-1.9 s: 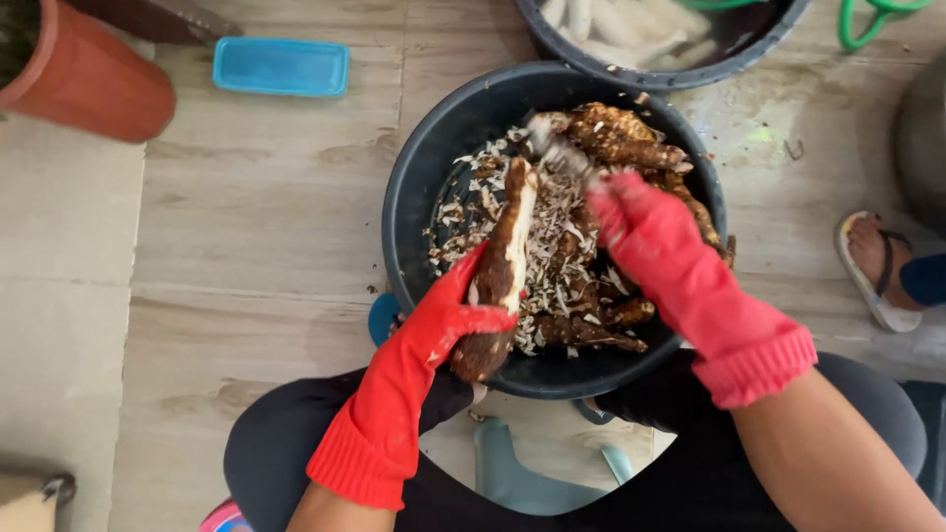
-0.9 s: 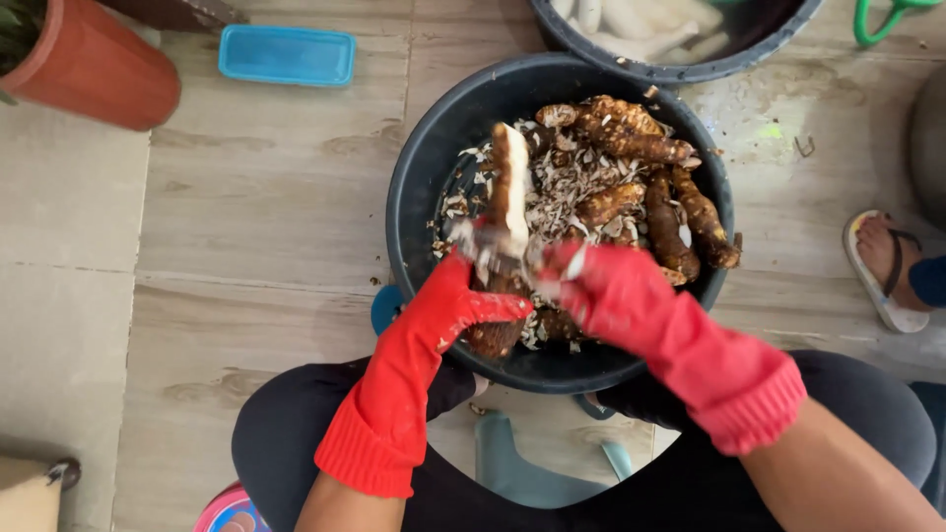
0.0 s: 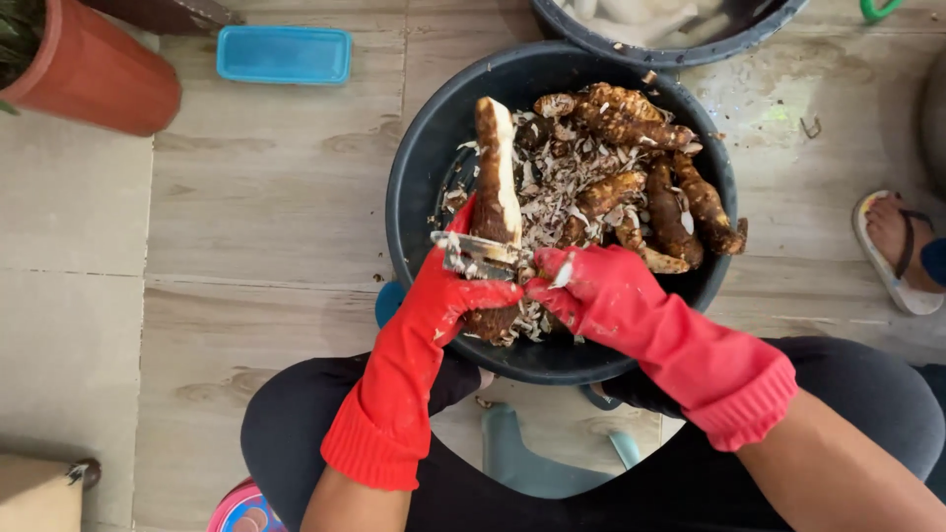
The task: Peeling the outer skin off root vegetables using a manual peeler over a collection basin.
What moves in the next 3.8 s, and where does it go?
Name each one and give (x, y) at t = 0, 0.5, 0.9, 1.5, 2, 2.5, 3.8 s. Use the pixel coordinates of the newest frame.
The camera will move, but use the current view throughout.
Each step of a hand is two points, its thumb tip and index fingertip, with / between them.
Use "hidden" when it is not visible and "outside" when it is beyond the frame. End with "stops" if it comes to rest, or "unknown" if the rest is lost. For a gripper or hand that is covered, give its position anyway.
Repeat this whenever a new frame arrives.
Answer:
long tapered root vegetable: (497, 219) (506, 219) (537, 256) (517, 237) (511, 232) (546, 254) (445, 215)
metal vegetable peeler: (491, 259) (487, 254) (591, 113) (515, 195) (503, 235) (601, 125) (467, 277)
left hand: (522, 301)/(487, 195) (536, 311)/(505, 220) (544, 342)/(530, 236) (539, 306)/(511, 235) (534, 297)/(504, 238) (551, 322)/(524, 243) (417, 199)/(463, 201)
right hand: (544, 235)/(543, 227) (550, 230)/(551, 212) (609, 162)/(620, 153) (555, 241)/(561, 220) (585, 206)/(585, 206) (613, 164)/(629, 163) (516, 286)/(514, 290)

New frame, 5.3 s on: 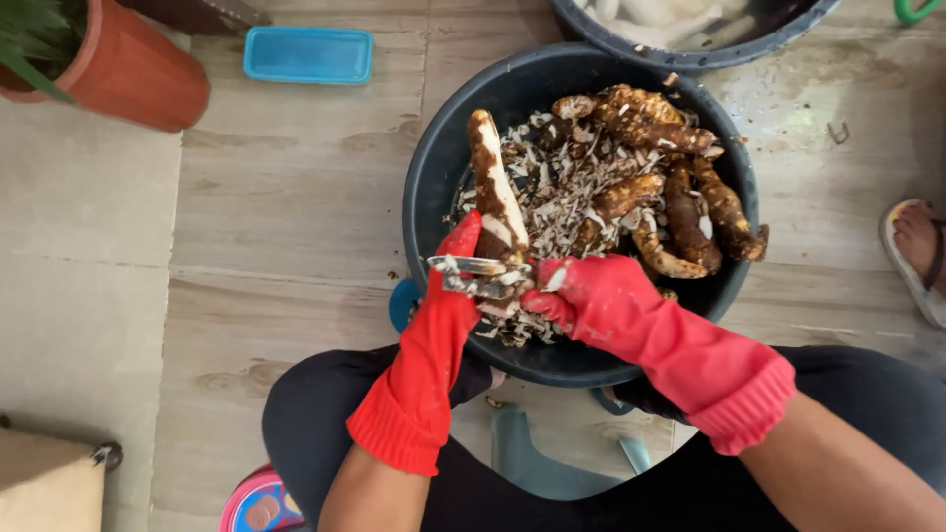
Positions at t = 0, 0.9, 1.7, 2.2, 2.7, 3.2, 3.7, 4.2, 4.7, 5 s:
long tapered root vegetable: (498, 213) (479, 203) (489, 199) (491, 204) (501, 205) (524, 228) (525, 228) (536, 255) (552, 271) (541, 261)
metal vegetable peeler: (488, 276) (499, 278) (500, 277) (499, 276) (514, 248) (537, 213) (543, 211) (586, 148) (615, 117) (594, 124)
left hand: (472, 224)/(492, 219) (455, 209)/(478, 202) (450, 252)/(462, 242) (479, 227)/(489, 212) (502, 238)/(505, 205) (526, 237)/(514, 209) (535, 251)/(524, 214) (549, 269)/(545, 231) (555, 296)/(552, 251) (529, 279)/(547, 249)
right hand: (556, 263)/(553, 272) (553, 282)/(542, 290) (546, 292)/(549, 286) (536, 300)/(545, 283) (547, 277)/(571, 290) (564, 252)/(575, 257) (568, 238)/(578, 252) (612, 193)/(636, 178) (636, 155)/(652, 152) (621, 161)/(634, 161)

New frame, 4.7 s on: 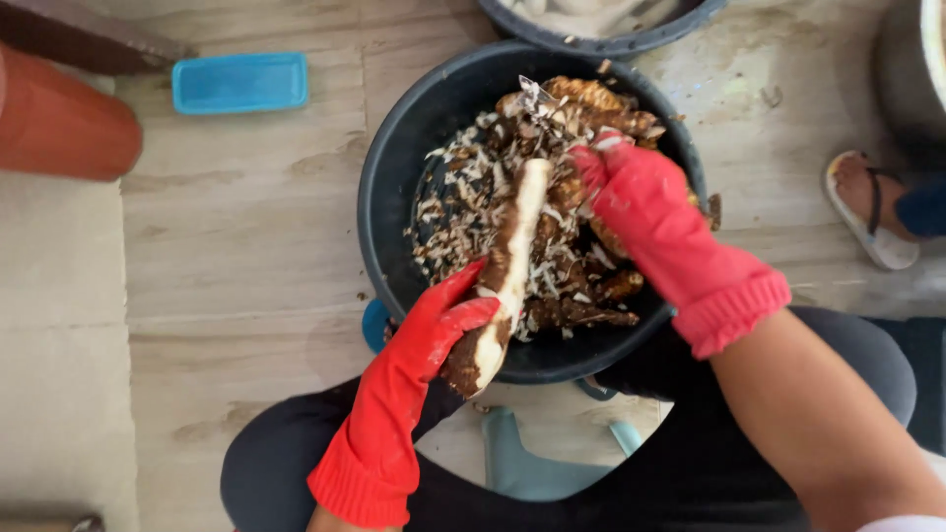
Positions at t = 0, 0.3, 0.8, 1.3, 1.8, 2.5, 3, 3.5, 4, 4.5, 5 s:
long tapered root vegetable: (506, 278) (493, 270) (481, 263) (446, 230) (417, 202) (429, 212) (424, 205) (407, 224) (434, 226) (466, 233) (441, 223)
metal vegetable peeler: (551, 115) (533, 124) (511, 150) (477, 216) (476, 265) (465, 241) (502, 191) (454, 283) (468, 267) (494, 201) (445, 262)
left hand: (511, 304)/(505, 258) (483, 290)/(499, 256) (475, 281)/(493, 247) (420, 238)/(464, 242) (409, 230)/(426, 209) (419, 236)/(439, 220) (402, 223)/(427, 204) (387, 215)/(402, 214) (410, 281)/(453, 262) (436, 209)/(462, 206) (440, 232)/(448, 229)
right hand: (576, 151)/(593, 145) (563, 159)/(577, 156) (540, 185)/(556, 189) (522, 247)/(530, 254) (520, 288)/(526, 272) (512, 277)/(516, 250) (540, 231)/(556, 230) (497, 316)/(496, 285) (503, 300)/(512, 281) (520, 234)/(536, 229) (493, 273)/(496, 266)

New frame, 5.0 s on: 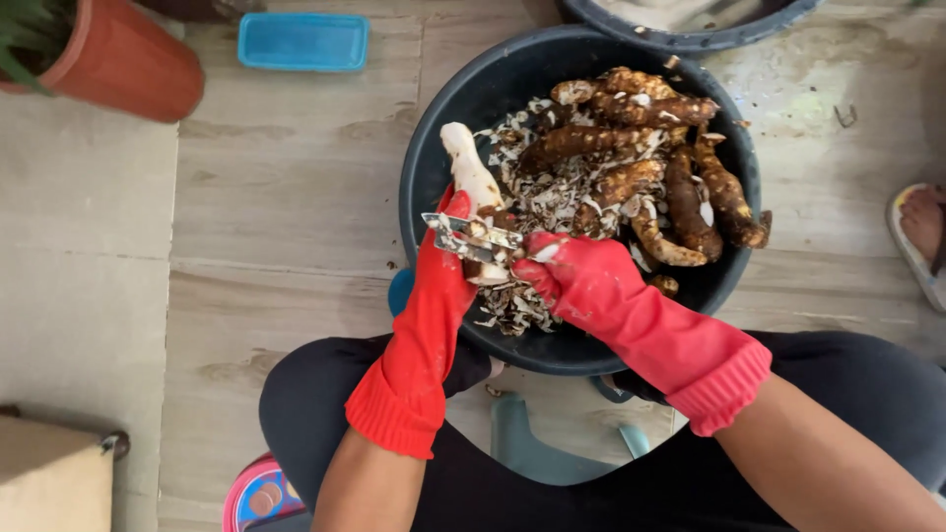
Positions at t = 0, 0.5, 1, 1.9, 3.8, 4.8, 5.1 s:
long tapered root vegetable: (477, 204) (488, 205) (509, 209) (494, 186) (499, 209) (488, 204) (520, 194)
metal vegetable peeler: (482, 241) (489, 246) (531, 179) (504, 203) (538, 166) (485, 264) (569, 159)
left hand: (476, 213)/(483, 211) (500, 291)/(514, 297) (486, 216)/(491, 199) (465, 204)/(464, 176) (463, 203)/(508, 201) (458, 207)/(491, 206) (486, 191)/(511, 189)
right hand: (529, 257)/(532, 251) (549, 256)/(552, 267) (549, 235)/(565, 228) (535, 261)/(550, 254) (553, 221)/(568, 219) (562, 220)/(566, 217) (578, 198)/(589, 200)

